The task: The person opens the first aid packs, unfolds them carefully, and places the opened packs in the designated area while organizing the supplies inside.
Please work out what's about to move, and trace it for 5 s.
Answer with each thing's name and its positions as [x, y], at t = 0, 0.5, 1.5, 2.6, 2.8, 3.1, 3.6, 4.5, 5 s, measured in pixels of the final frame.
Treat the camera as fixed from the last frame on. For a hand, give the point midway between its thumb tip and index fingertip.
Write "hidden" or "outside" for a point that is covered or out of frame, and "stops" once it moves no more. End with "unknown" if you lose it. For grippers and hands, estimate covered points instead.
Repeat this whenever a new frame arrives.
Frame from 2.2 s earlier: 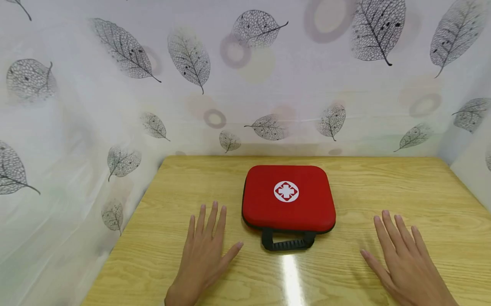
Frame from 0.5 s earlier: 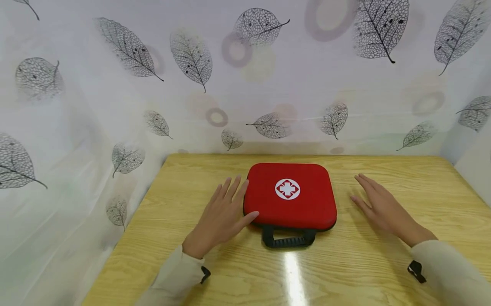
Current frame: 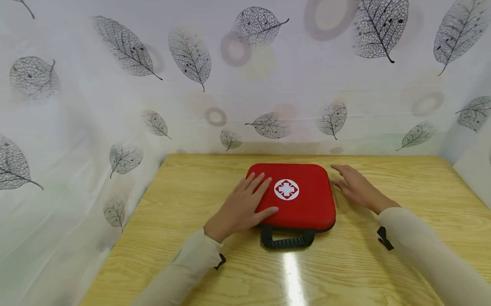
left hand: [273, 195] [289, 204] [292, 209] [292, 206] unknown
right hand: [331, 174] [324, 171] [324, 174] [330, 178] [331, 181] [332, 184] [334, 191] [339, 212] [338, 220]

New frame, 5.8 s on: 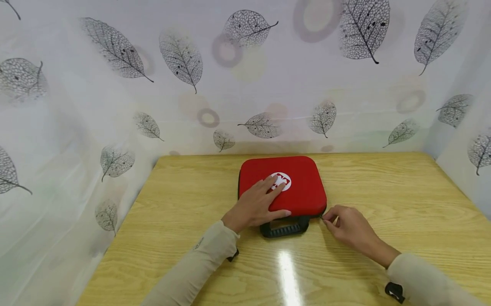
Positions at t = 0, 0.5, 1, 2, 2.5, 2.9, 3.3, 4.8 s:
red zippered first aid case: [282, 189] [282, 188] [281, 189] [266, 196] [266, 199] [267, 200] stops
right hand: [325, 223] [313, 227] [319, 222] [317, 196] [312, 187] [308, 182] [308, 181] [314, 195]

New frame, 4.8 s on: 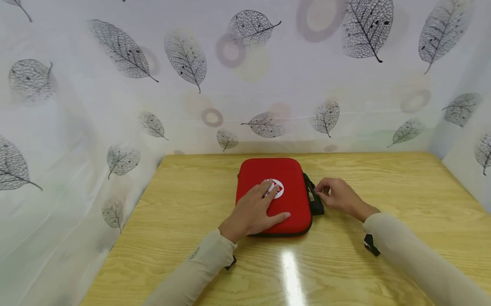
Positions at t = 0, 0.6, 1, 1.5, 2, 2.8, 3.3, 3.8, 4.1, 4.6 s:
right hand: [317, 194] [322, 210] [322, 218] [321, 227] [317, 236] [308, 243] [312, 238] [318, 222] [320, 211] [319, 196]

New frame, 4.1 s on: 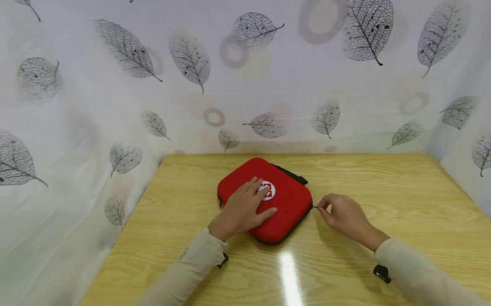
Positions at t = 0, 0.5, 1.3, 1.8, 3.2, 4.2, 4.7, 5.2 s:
right hand: [320, 211] [319, 195] [313, 183] [315, 185] [321, 215] [319, 231] [317, 231] [321, 214]

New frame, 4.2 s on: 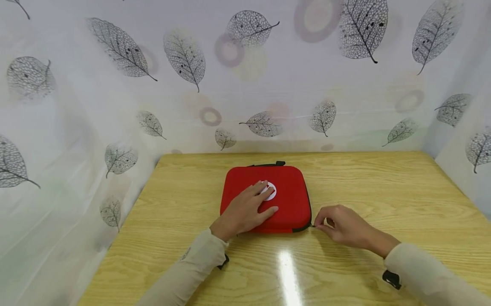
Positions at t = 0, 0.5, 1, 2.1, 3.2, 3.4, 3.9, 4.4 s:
red zippered first aid case: [265, 199] [266, 198] [263, 196] [265, 202] [275, 202] stops
right hand: [316, 229] [314, 229] [318, 212] [313, 182] [309, 174] [310, 175] [313, 181] [314, 177]

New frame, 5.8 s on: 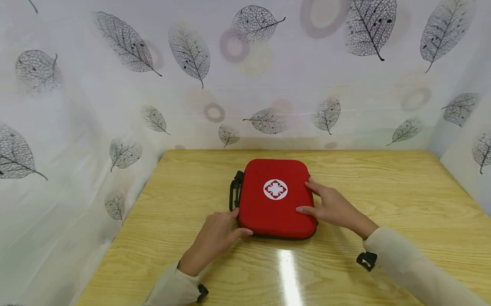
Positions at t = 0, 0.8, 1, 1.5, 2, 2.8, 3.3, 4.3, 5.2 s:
red zippered first aid case: [277, 198] [280, 195] [280, 194] [284, 193] [286, 192] [294, 193] [300, 197] [306, 194] [291, 191]
left hand: [247, 226] [250, 212] [252, 210] [263, 202] [275, 196] [298, 188] [269, 191] [239, 209] [221, 201]
right hand: [302, 195] [306, 196] [307, 196] [313, 194] [314, 189] [294, 184] [315, 182] [383, 184] [375, 208]

